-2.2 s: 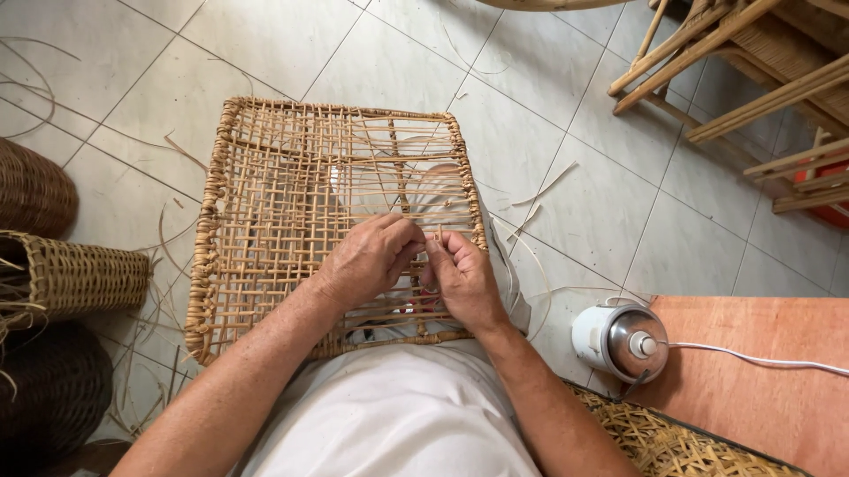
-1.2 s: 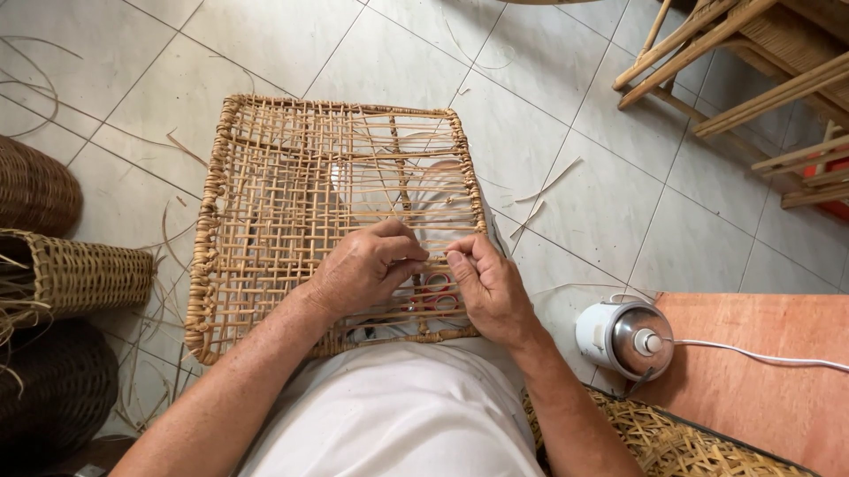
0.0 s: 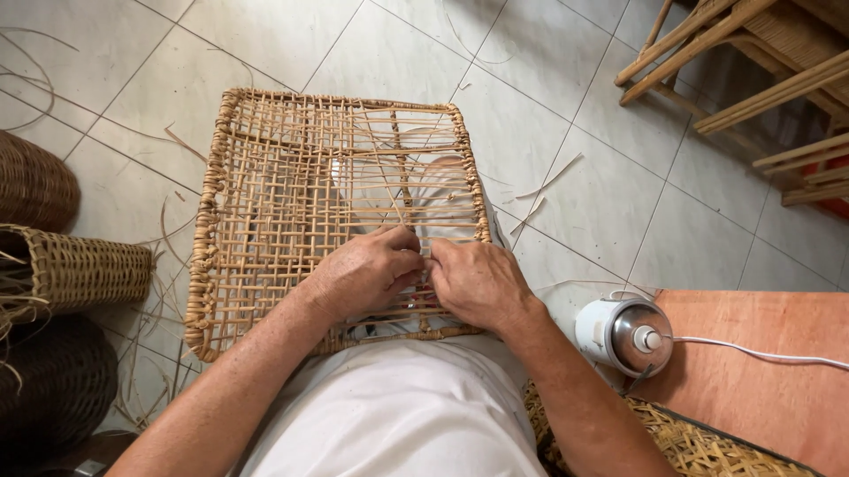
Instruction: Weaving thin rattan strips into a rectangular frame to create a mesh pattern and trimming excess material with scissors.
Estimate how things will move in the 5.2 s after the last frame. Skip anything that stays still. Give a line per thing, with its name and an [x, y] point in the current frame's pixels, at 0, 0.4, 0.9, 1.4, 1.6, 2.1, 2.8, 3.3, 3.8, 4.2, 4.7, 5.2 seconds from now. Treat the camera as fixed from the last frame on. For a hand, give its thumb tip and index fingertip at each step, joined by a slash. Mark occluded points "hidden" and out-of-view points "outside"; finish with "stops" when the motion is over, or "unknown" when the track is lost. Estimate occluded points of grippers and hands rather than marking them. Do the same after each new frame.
thin rattan strip: [423, 257] [421, 257] [414, 262] [420, 262] [424, 260] [414, 245] [408, 246] [408, 244] [405, 242] [398, 256] [365, 262] [384, 258]
left hand: [417, 277]/[413, 271] [418, 283]/[412, 267] [407, 285]/[412, 267] [408, 271]/[414, 268] [423, 264]/[423, 261] [414, 255]/[413, 247] [413, 257]/[407, 247] [414, 254]/[405, 246] [412, 253]/[405, 244] [402, 283]/[400, 252] [357, 290]/[355, 270] [377, 287]/[374, 266]
right hand: [436, 261]/[443, 268] [434, 266]/[437, 273] [427, 270]/[426, 282] [436, 263]/[437, 272] [433, 269]/[429, 270] [433, 267]/[431, 280] [438, 258]/[437, 271] [429, 256]/[434, 261] [418, 269]/[417, 264] [426, 279]/[423, 277] [409, 295]/[398, 292] [391, 277]/[392, 282]

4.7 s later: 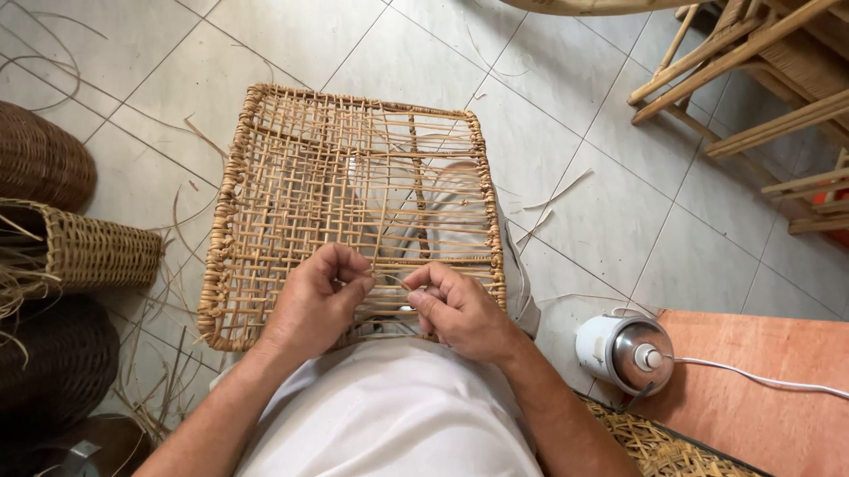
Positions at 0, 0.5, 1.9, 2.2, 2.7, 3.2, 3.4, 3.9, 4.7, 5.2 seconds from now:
thin rattan strip: [375, 261] [394, 258] [393, 230] [409, 269] [427, 278] [419, 281] [416, 283] [405, 272] stops
left hand: [366, 288]/[365, 268] [386, 286]/[384, 265] [417, 287]/[412, 286] [409, 285]/[434, 253] [423, 276]/[427, 274] [418, 279]/[411, 278] [414, 285]/[408, 282] [404, 301]/[401, 293] [408, 289]/[406, 294] [396, 288]/[396, 290]
right hand: [418, 295]/[406, 292] [400, 276]/[400, 282] [429, 293]/[417, 295] [432, 289]/[421, 301] [440, 281]/[426, 297] [422, 295]/[429, 289] [420, 294]/[423, 295] [427, 288]/[425, 297] [436, 304]/[418, 292] [432, 312]/[428, 309]

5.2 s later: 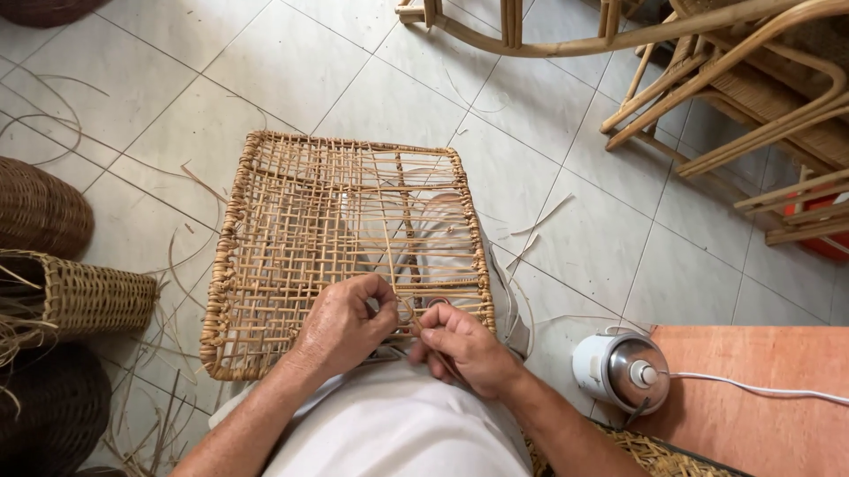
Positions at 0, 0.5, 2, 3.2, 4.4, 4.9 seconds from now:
rectangular woven rattan frame: [350, 250] [350, 250] [347, 252] [374, 241] [338, 251] [335, 253]
thin rattan strip: [397, 294] [400, 299] [400, 292] [412, 304] [399, 271] [389, 264]
left hand: [389, 313]/[389, 315] [396, 321]/[396, 321] [423, 326]/[416, 327] [373, 268]/[384, 258] [393, 285]/[405, 267] [396, 265]/[381, 286]
right hand: [423, 335]/[420, 333] [425, 332]/[405, 326] [422, 319]/[404, 314] [429, 364]/[420, 378] [403, 280]/[407, 298] [401, 283]/[393, 300]

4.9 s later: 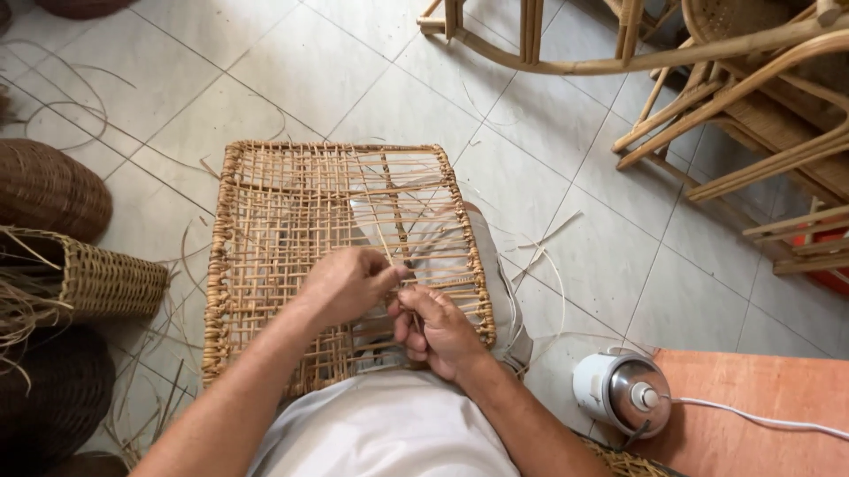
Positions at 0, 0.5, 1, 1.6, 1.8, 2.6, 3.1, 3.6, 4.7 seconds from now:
thin rattan strip: [395, 273] [391, 264] [399, 297] [397, 303] [395, 302] [406, 304] [410, 316] [417, 317] [406, 317]
left hand: [402, 274]/[386, 294] [398, 272]/[387, 292] [401, 324]/[409, 329] [405, 323]/[408, 338] [401, 321]/[403, 334] [403, 326]/[411, 313] [412, 328]/[407, 317] [409, 328]/[417, 320] [397, 314]/[408, 319]
right hand: [406, 292]/[397, 308] [405, 308]/[387, 319] [419, 335]/[408, 344] [421, 363]/[411, 369] [421, 369]/[412, 371] [433, 352]/[419, 350] [429, 336]/[421, 348] [420, 333]/[420, 347] [409, 334]/[432, 355]

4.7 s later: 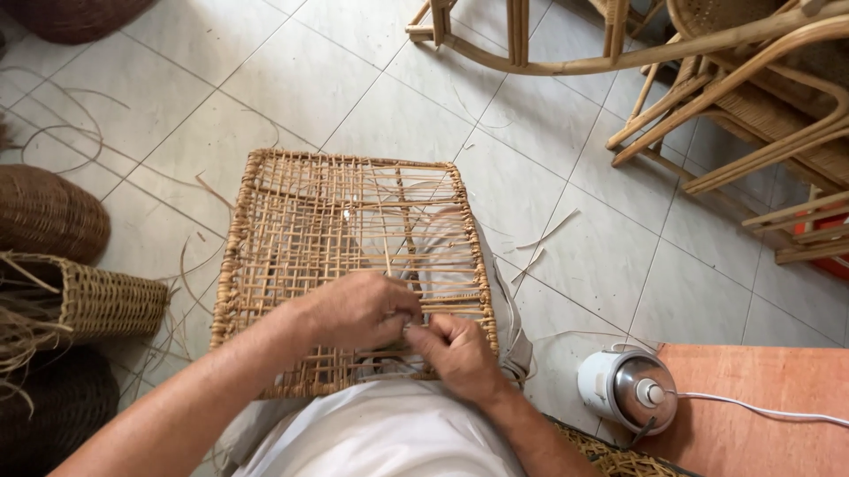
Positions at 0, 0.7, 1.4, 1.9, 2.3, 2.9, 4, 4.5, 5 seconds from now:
thin rattan strip: [409, 321] [397, 275] [397, 284] [392, 276] [387, 306] [391, 310] [380, 308] [383, 312] [375, 318]
left hand: [399, 318]/[411, 323] [397, 260]/[376, 219] [380, 255]/[395, 250] [388, 263]/[396, 245] [372, 257]/[385, 246] [390, 331]/[399, 336] [377, 327]/[383, 329] [387, 327]/[386, 336] [376, 340]/[383, 343]
right hand: [412, 337]/[435, 358] [404, 298]/[395, 316] [405, 300]/[396, 317] [398, 320]/[385, 340] [403, 335]/[384, 340] [393, 361]/[400, 379] [385, 376]/[403, 398] [377, 387]/[393, 403] [397, 362]/[380, 370]

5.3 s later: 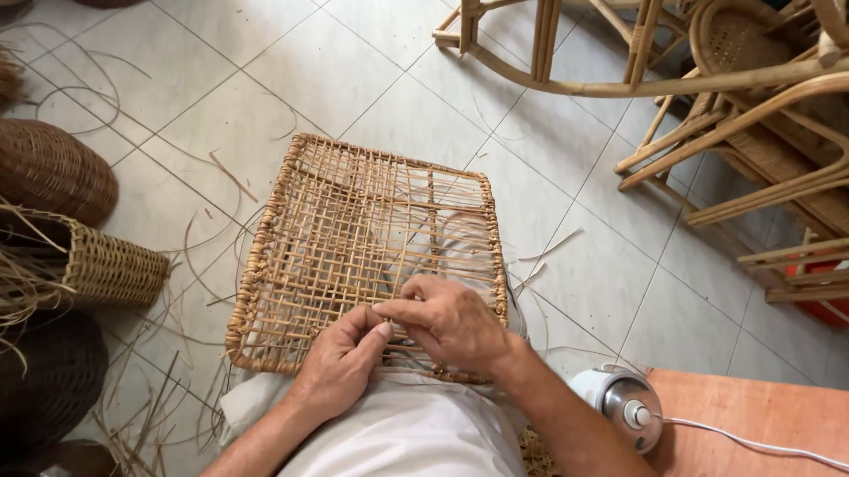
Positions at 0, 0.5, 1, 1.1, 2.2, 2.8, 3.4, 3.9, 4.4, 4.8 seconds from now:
thin rattan strip: [393, 294] [390, 287] [382, 290] [381, 290] [406, 302] [404, 293] [377, 302] [375, 301] stops
left hand: [384, 331]/[381, 346] [380, 327]/[380, 351] [376, 332]/[369, 357] [376, 334]/[369, 359] [387, 267]/[367, 285] [403, 275]/[390, 291] [373, 325]/[359, 347] [370, 327]/[366, 350] [365, 332]/[366, 352] [366, 330]/[356, 351]
right hand: [399, 319]/[379, 310] [392, 323]/[376, 313] [384, 321]/[369, 308] [384, 321]/[370, 309] [409, 296]/[398, 308] [402, 302]/[386, 315] [395, 319]/[389, 283] [381, 321]/[371, 301] [368, 321]/[363, 304] [434, 298]/[421, 289]

